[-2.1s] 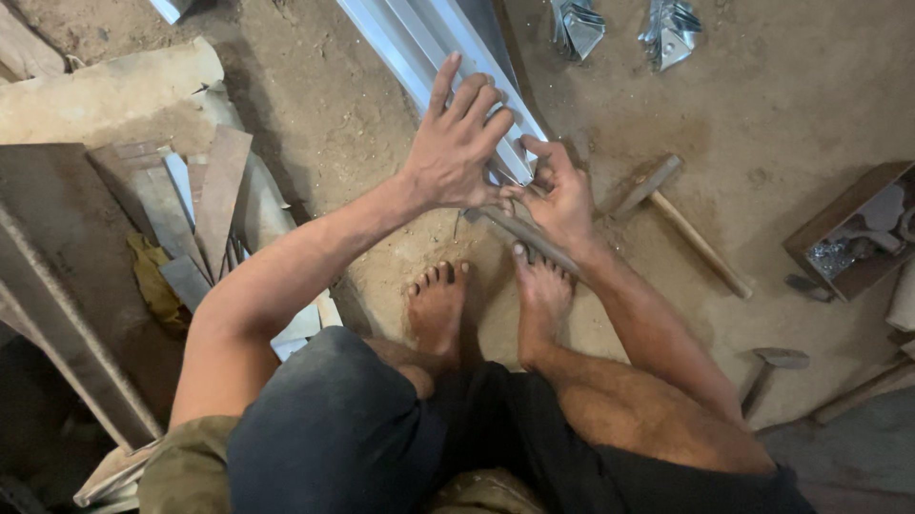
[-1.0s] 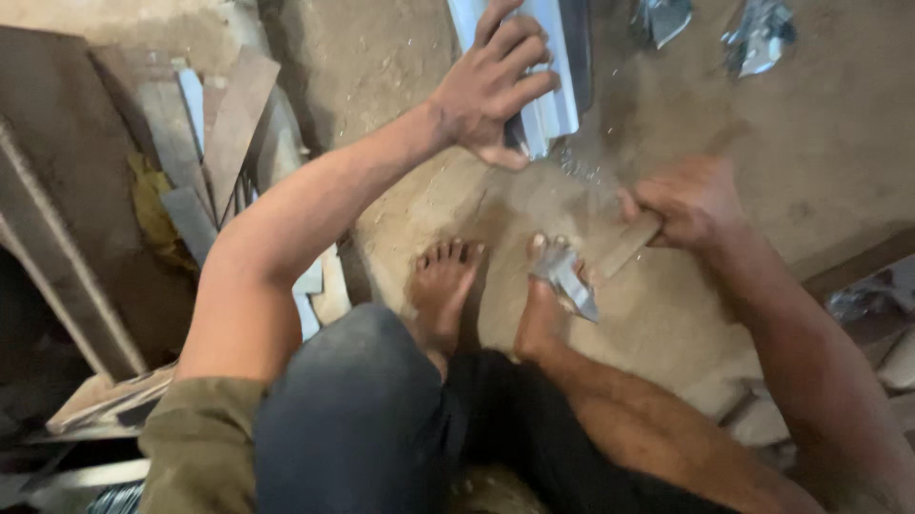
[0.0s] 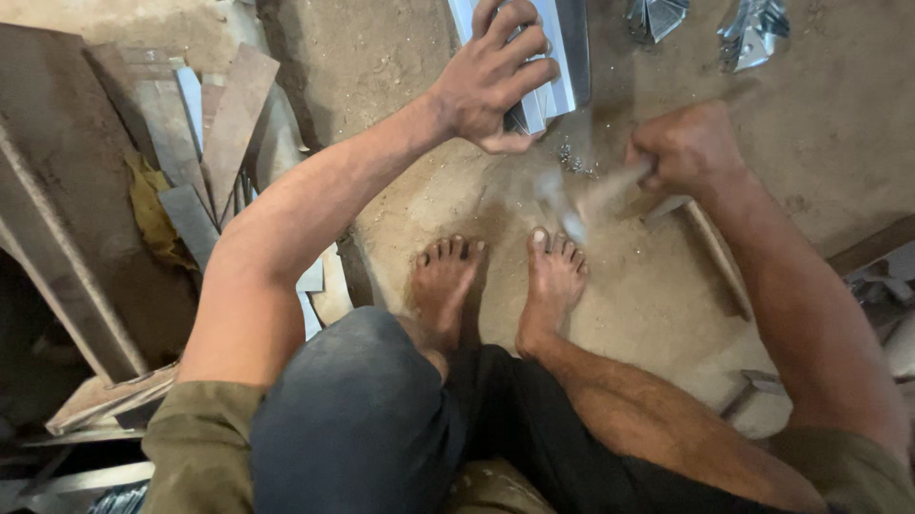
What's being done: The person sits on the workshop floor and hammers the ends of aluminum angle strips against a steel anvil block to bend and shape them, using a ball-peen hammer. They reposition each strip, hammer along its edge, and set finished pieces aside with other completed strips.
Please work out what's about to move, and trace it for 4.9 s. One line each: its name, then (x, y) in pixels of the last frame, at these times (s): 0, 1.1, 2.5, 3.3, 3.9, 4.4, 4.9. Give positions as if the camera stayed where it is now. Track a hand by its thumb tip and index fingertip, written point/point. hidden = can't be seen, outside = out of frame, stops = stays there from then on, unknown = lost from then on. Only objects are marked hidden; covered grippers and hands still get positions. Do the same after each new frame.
folded silver metal strip: (518, 57) (498, 89) (496, 103) (478, 103) (503, 95) (498, 84) (496, 77)
square-headed hammer with dark handle: (612, 188) (566, 234) stops
cross-peen hammer with light wooden handle: (711, 243) (711, 243) (711, 243) (700, 228) (612, 208) (593, 182) (603, 222)
left hand: (522, 132)/(543, 75) (517, 169)/(524, 127) (525, 157)/(510, 70) (503, 153)/(489, 65) (524, 141)/(512, 58) (527, 143)/(510, 52) (524, 144)/(509, 50)
right hand: (642, 164)/(642, 159) (524, 152)/(528, 145) (583, 172)/(590, 163) (690, 245)/(727, 234) (616, 233)/(631, 227) (609, 227)/(628, 225) (601, 232)/(627, 217)

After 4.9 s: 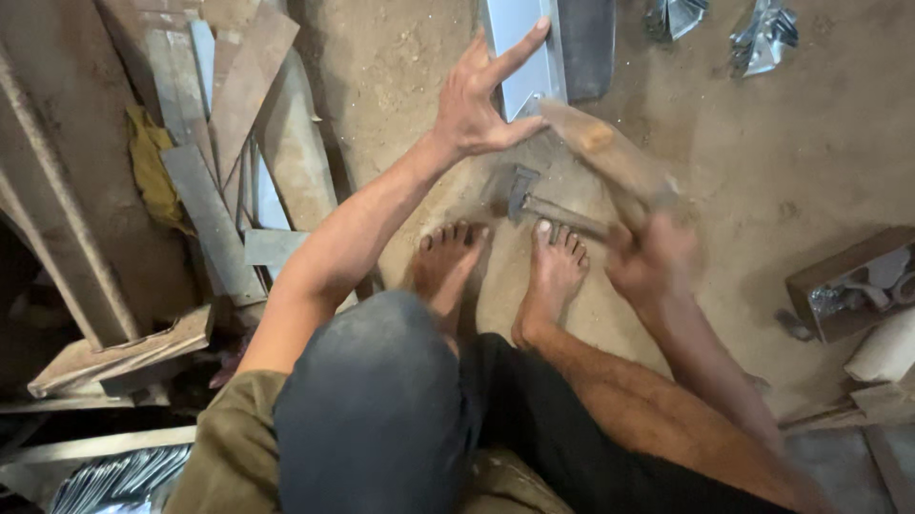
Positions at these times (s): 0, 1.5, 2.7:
folded silver metal strip: (525, 54) (515, 1) (522, 20)
cross-peen hammer with light wooden handle: (626, 200) (606, 178) (732, 276)
right hand: (614, 217)/(640, 204) (604, 217)/(626, 215) (890, 433)/outside

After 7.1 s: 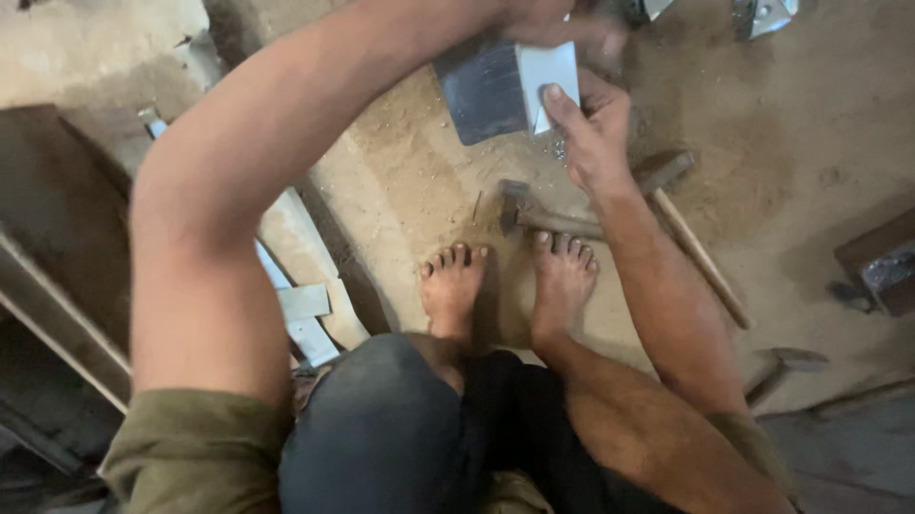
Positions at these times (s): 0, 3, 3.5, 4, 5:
folded silver metal strip: (546, 64) hidden hidden (553, 108) (546, 84)
cross-peen hammer with light wooden handle: (686, 236) (723, 257) (669, 247) (646, 232) (622, 200)
right hand: (552, 86)/(549, 88) (683, 265)/(656, 247) (650, 264)/(649, 273) (637, 284)/(643, 279) (620, 263)/(636, 260)

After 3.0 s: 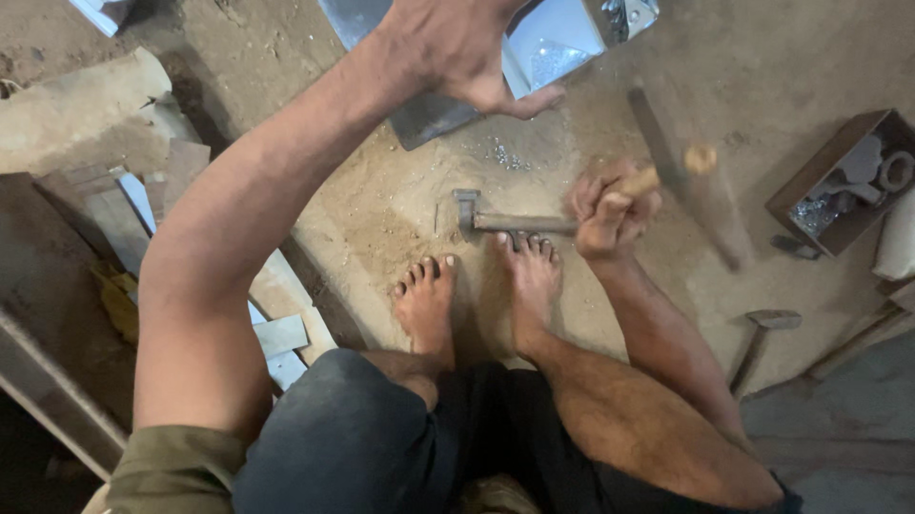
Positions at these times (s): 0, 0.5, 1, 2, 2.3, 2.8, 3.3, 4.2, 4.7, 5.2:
folded silver metal strip: hidden hidden (482, 96) (472, 76) (468, 69) outside outside outside (452, 23) (461, 41)
cross-peen hammer with light wooden handle: (650, 178) (621, 215) (588, 189) (558, 160) (556, 153) (571, 161) (544, 154) (561, 168) (564, 177) (556, 172)
right hand: (615, 188)/(594, 188) (607, 234)/(610, 244) (591, 235)/(598, 233) (569, 214)/(584, 213) (564, 204)/(584, 204) (572, 196)/(583, 182) (552, 190)/(567, 200) (563, 202)/(572, 206) stops

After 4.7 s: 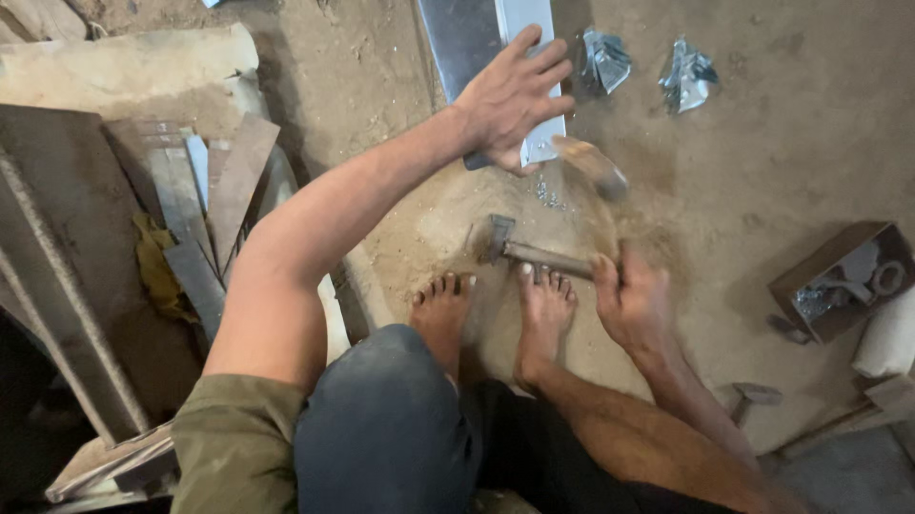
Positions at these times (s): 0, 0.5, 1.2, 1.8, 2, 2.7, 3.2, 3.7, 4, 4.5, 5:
folded silver metal strip: (532, 71) (535, 89) (541, 85) (540, 83) (537, 69) outside outside outside (502, 33) (503, 46) (503, 44)
square-headed hammer with dark handle: (555, 260) (555, 260) (555, 260) (555, 260) (555, 260) (587, 272) (612, 262) (603, 232) (565, 182) (540, 216) (517, 223)
cross-peen hammer with light wooden handle: (605, 228) (597, 222) (636, 217) (608, 228) (683, 253) (702, 251) stops
left hand: (528, 170)/(550, 105) (526, 167)/(551, 101) (529, 170)/(559, 99) (522, 170)/(555, 99) (528, 168)/(562, 96) (502, 114)/(534, 75) (504, 86)/(541, 43) (592, 50)/(531, 26) (600, 38)/(519, 37) (598, 40)/(533, 26) (601, 32)/(540, 7)
right hand: (593, 253)/(606, 252) (595, 250)/(608, 251) (599, 246)/(616, 236) (593, 233)/(609, 239) (673, 262)/(687, 268) (524, 246)/(532, 237) (586, 236)/(588, 224) (583, 199)/(622, 149) (555, 161)/(592, 112) (521, 195)/(533, 152) (509, 212)/(505, 177)

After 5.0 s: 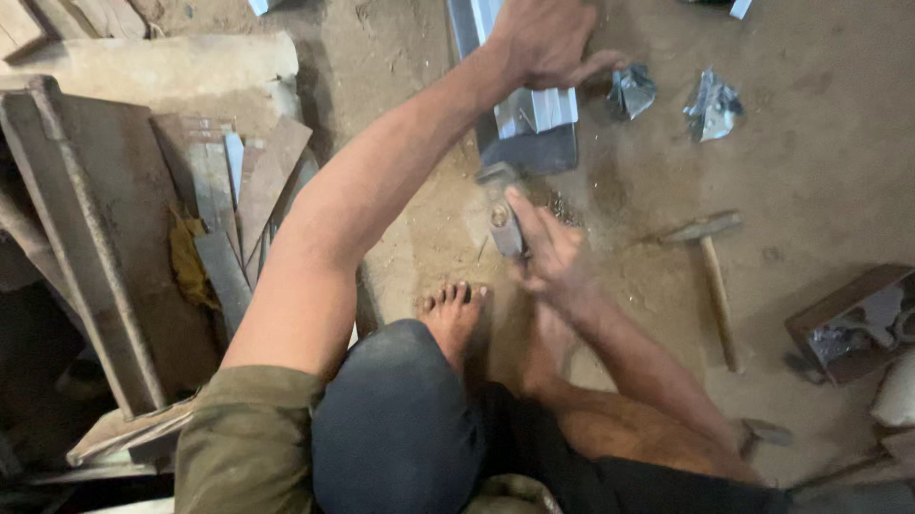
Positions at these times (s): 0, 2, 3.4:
folded silver metal strip: (529, 64) hidden outside
square-headed hammer with dark handle: (522, 243) (534, 273) (531, 242)
right hand: (520, 229)/(517, 195) (527, 274)/(534, 234) (508, 266)/(527, 215)

